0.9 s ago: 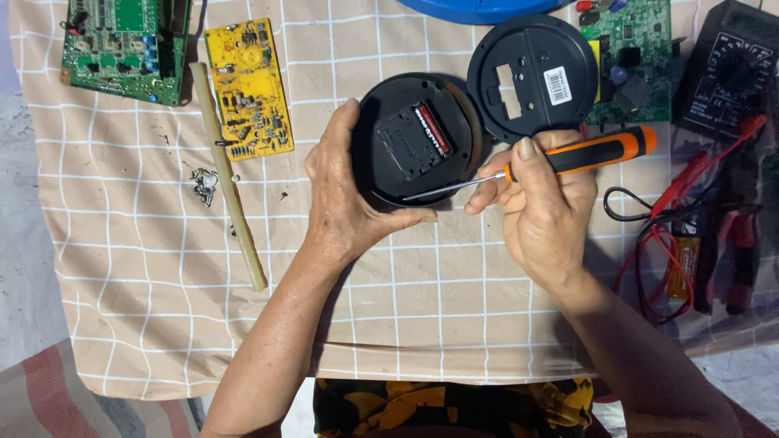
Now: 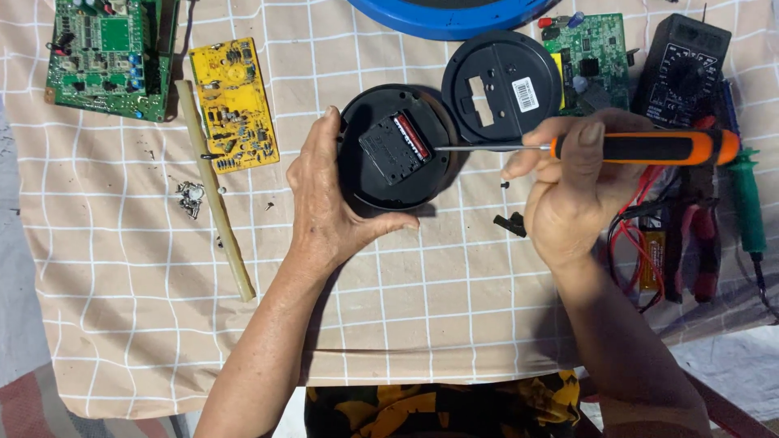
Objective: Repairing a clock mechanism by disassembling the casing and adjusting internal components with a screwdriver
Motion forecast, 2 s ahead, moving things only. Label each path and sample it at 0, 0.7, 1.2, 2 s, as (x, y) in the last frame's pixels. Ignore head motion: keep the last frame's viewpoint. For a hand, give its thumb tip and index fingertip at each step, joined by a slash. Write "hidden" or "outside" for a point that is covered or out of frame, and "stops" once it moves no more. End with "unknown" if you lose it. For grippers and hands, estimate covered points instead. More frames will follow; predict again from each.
round black clock casing: (396, 148) (398, 157) (401, 152) (410, 160)
orange and black screwdriver: (590, 147) (522, 178) (583, 173) (577, 151)
left hand: (415, 230)/(328, 119) (416, 234)/(326, 117) (413, 221)/(341, 117) (420, 229)/(361, 123)
right hand: (592, 122)/(588, 126) (521, 168)/(515, 164) (548, 153)/(547, 162) (554, 129)/(554, 137)

